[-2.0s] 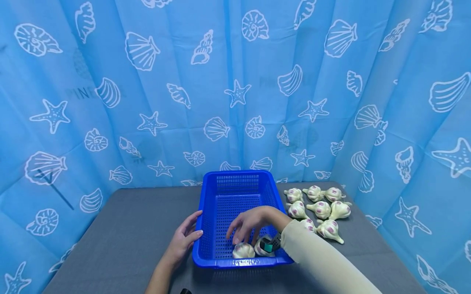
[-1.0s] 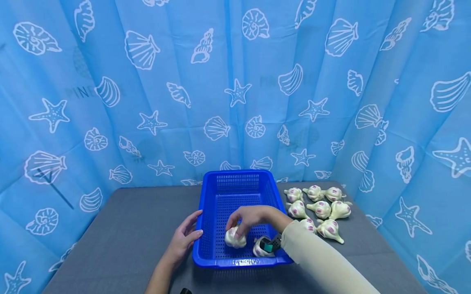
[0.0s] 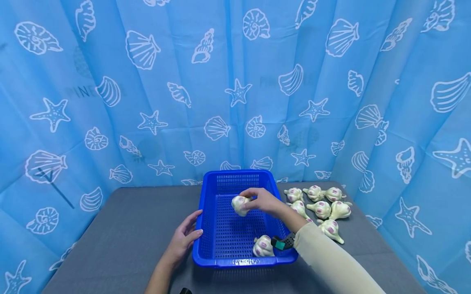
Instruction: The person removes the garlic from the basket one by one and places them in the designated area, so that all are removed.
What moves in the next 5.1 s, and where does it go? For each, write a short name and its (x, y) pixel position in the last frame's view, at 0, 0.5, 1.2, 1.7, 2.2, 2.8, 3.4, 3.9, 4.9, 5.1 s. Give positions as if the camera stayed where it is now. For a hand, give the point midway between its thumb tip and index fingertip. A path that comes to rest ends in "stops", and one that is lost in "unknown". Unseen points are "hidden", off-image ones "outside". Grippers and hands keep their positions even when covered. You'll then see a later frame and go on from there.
white garlic bulb: (240, 205) (248, 196) (268, 186) (288, 184) (308, 189) (330, 200) (349, 216) (351, 226) stops
right hand: (245, 203) (254, 193) (276, 183) (297, 182) (318, 187) (339, 199) (357, 215) (361, 223) stops

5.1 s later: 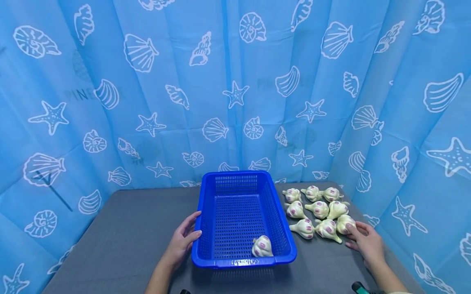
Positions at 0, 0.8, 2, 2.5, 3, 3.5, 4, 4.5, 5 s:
white garlic bulb: (262, 247) (262, 247) (262, 247) (262, 247) (262, 247) (262, 247) (262, 247) (254, 249) (243, 237)
right hand: (358, 223) (365, 226) (323, 201) (287, 196) (264, 206) (250, 226) (252, 247) (255, 252) (244, 236)

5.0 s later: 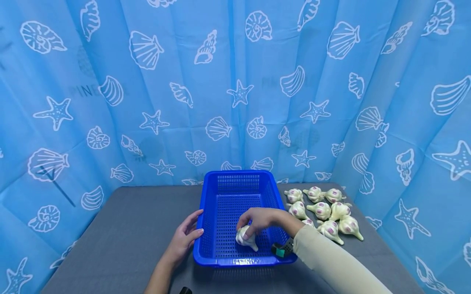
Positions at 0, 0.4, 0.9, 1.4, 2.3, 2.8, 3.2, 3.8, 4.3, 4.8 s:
white garlic bulb: (245, 236) (245, 222) (249, 205) (258, 197) (282, 193) (299, 199) (311, 213) (321, 235) (319, 244) (318, 247)
right hand: (246, 236) (246, 220) (252, 202) (262, 192) (289, 188) (309, 194) (321, 209) (328, 232) (325, 243) (326, 244)

